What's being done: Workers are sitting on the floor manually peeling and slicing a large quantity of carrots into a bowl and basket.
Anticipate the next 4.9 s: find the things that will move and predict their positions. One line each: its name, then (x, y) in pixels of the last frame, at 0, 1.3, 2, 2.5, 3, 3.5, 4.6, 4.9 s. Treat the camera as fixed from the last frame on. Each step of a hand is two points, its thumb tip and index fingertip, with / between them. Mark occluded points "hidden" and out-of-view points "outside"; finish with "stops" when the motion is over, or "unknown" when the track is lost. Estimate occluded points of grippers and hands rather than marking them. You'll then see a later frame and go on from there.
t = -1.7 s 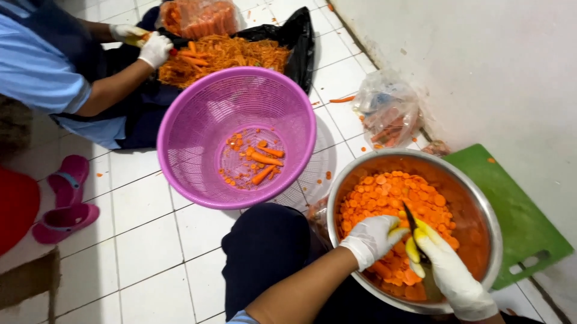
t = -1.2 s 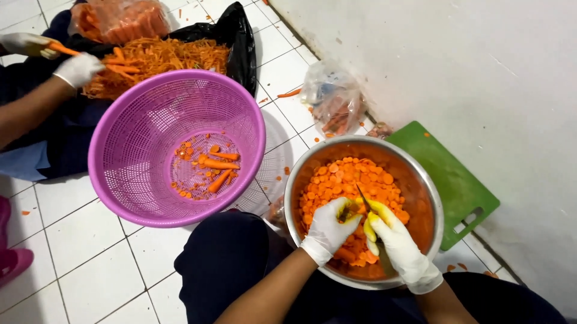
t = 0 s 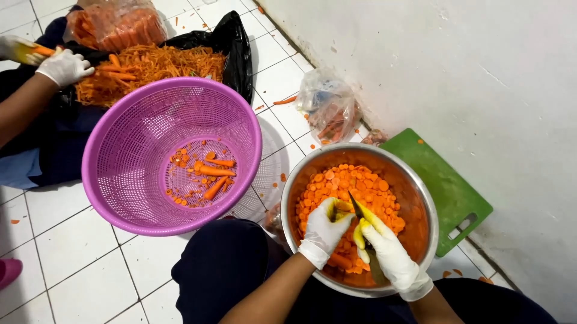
dark-bladed kitchen knife: (366, 235) (372, 231) (370, 233) (369, 235) (366, 233) (366, 234) (351, 221) (351, 234)
left hand: (350, 219)/(348, 211) (345, 220)/(354, 211) (352, 219)/(352, 214) (350, 219)/(352, 213) (354, 222)/(354, 215) (349, 216)/(348, 209) (344, 210)/(341, 226) (335, 213)/(327, 230)
right hand: (366, 226)/(354, 208) (373, 222)/(360, 204) (372, 224)/(357, 215) (369, 227)/(356, 207) (366, 221)/(358, 212) (368, 224)/(355, 222) (356, 216)/(359, 208) (370, 220)/(371, 205)

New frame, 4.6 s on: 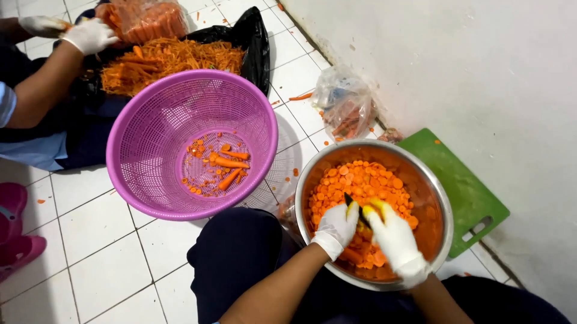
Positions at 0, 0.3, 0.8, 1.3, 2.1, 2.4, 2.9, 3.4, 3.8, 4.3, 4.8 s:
dark-bladed kitchen knife: (363, 216) (363, 229) (431, 198) (419, 218) (381, 232) (383, 228) (381, 218) (378, 219) (372, 214) (381, 219) (379, 218)
thick peeled carrot: (349, 255) (349, 255) (343, 254) (365, 217) (369, 213) (362, 216) (362, 209) (359, 209) (356, 209) (360, 203) (359, 203)
left hand: (357, 204)/(353, 221) (348, 207)/(339, 224) (346, 258)/(345, 250) (361, 230)/(352, 228) (365, 235)/(366, 211) (366, 232)/(363, 219) (360, 224)/(351, 217) (358, 225)/(349, 218) (357, 224)/(345, 220) (360, 218)/(347, 217) (360, 219)/(348, 218)
right hand: (369, 211)/(372, 204) (383, 215)/(386, 201) (419, 202)/(424, 185) (436, 202)/(400, 186) (369, 245)/(381, 201) (375, 233)/(377, 203) (379, 218)/(368, 197) (383, 211)/(369, 194) (370, 203)/(362, 200) (384, 203)/(372, 194) (382, 204)/(372, 194)

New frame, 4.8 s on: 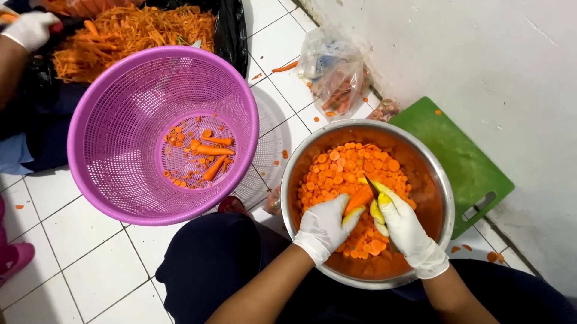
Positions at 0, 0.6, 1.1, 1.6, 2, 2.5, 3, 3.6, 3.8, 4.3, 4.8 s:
thick peeled carrot: (357, 200) (358, 200) (360, 203) (359, 198) (361, 201) (356, 201) (355, 197) (357, 198) (366, 211) (359, 199) (358, 198)
right hand: (384, 195)/(372, 181) (387, 187)/(365, 185) (380, 187)/(370, 180) (385, 188)/(367, 191) (384, 178)/(368, 199) (372, 184)/(364, 178) (379, 193)/(369, 179) (381, 194)/(372, 182) (374, 184)/(373, 178) (377, 191)/(372, 181) (376, 196)/(368, 183)

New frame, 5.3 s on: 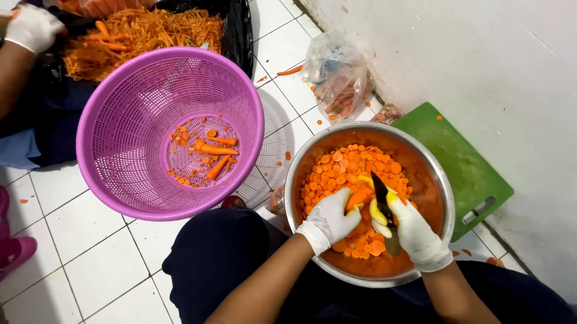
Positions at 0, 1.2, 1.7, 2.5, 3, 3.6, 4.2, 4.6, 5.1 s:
left hand: (359, 211)/(351, 205) (359, 210)/(354, 203) (365, 214)/(355, 213) (363, 209)/(351, 211) (363, 210)/(351, 212) (368, 212)/(359, 210) (366, 210)/(358, 207) (365, 212)/(352, 211) (370, 218)/(360, 213)
right hand: (386, 191)/(367, 179) (387, 186)/(369, 185) (380, 188)/(370, 182) (383, 193)/(370, 191) (374, 192)/(368, 185) (373, 187)/(368, 187) (380, 198)/(372, 186) (377, 194)/(370, 186) (375, 197)/(369, 192)

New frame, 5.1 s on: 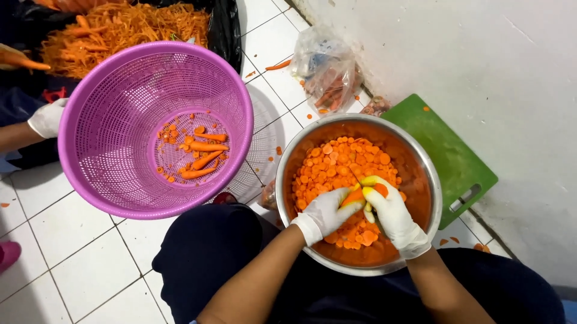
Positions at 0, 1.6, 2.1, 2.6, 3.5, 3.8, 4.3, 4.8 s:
dark-bladed kitchen knife: (370, 205) hidden hidden hidden (376, 206) (437, 196) (403, 209) (391, 211)
thick peeled carrot: (352, 198) (352, 184) (342, 181) (335, 176) (341, 191) (355, 196) (361, 193) (362, 199)
left hand: (362, 210)/(352, 205) (348, 195)/(352, 182) (347, 198)/(345, 188) (350, 193)/(342, 186) (355, 201)/(351, 193) (355, 210)/(351, 206) (349, 213)/(344, 202) (349, 217)/(346, 207)

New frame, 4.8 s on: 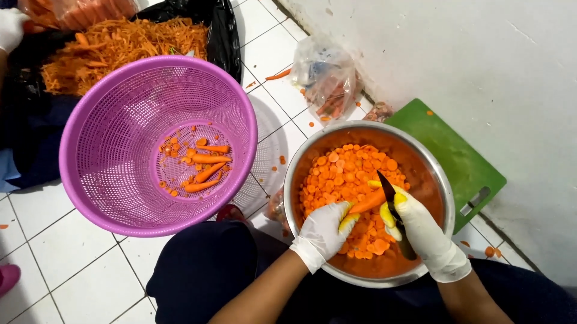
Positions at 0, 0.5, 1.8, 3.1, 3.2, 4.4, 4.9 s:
dark-bladed kitchen knife: (396, 214) (394, 212) (387, 209) (380, 211) (384, 214) (377, 212) (374, 213)
right hand: (397, 193)/(377, 191) (401, 185)/(378, 208) (388, 185)/(369, 204) (379, 190)/(369, 200) (383, 193)/(372, 203) (376, 189)/(367, 209) (375, 194)/(368, 190)

